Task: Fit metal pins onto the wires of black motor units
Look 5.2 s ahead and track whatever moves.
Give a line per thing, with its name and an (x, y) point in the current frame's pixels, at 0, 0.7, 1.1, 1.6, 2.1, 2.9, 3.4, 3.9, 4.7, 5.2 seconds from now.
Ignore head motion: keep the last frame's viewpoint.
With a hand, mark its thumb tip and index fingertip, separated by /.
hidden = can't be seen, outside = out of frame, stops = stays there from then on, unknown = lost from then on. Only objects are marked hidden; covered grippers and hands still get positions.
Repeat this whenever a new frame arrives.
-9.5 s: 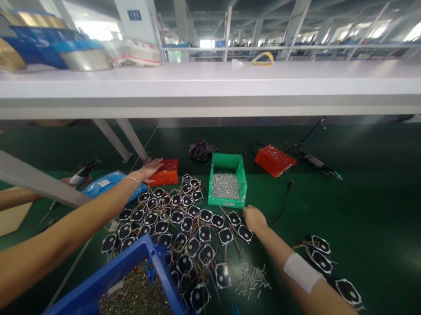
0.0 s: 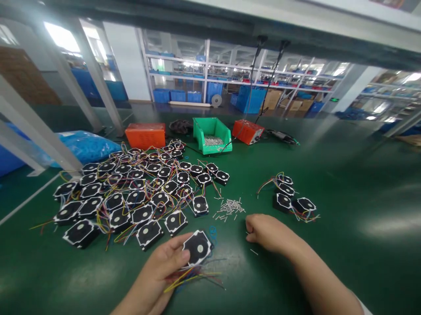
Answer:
black motor unit with colored wires: (197, 248) (205, 264) (207, 268) (201, 251) (196, 249) (195, 242) (194, 237) (193, 234) (195, 242) (196, 243)
small metal pin: hidden hidden hidden hidden hidden (226, 208) (220, 210) (216, 218) (210, 231) (212, 224)
left hand: (193, 251)/(199, 236) (198, 266)/(200, 245) (200, 268)/(203, 248) (194, 251)/(199, 237) (190, 250)/(196, 239) (186, 245)/(191, 237) (181, 244)/(182, 235) (180, 244)/(180, 233) (190, 248)/(189, 237) (193, 250)/(189, 239)
right hand: (252, 234)/(253, 233) (217, 238)/(210, 238) (218, 244)/(206, 246) (230, 220)/(222, 214) unknown

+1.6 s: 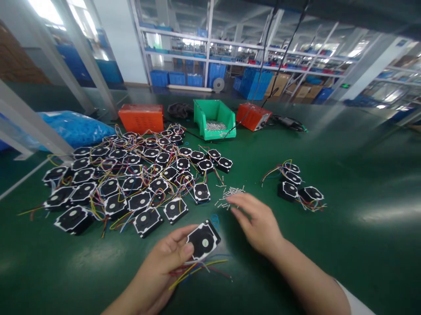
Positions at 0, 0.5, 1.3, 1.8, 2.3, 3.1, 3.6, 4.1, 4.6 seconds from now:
black motor unit with colored wires: (203, 240) (198, 238) (197, 230) (196, 225) (195, 222) (196, 230) (198, 231) (191, 228) (191, 231)
small metal pin: hidden hidden (230, 197) (224, 198) (220, 206) (213, 220) (215, 213) (218, 206) (224, 208)
left hand: (196, 242)/(201, 226) (192, 240)/(198, 228) (187, 235)/(193, 226) (181, 234)/(182, 224) (180, 235)/(180, 222) (191, 239)/(190, 226) (194, 240)/(191, 228) (188, 238)/(185, 214) (194, 246)/(183, 220)

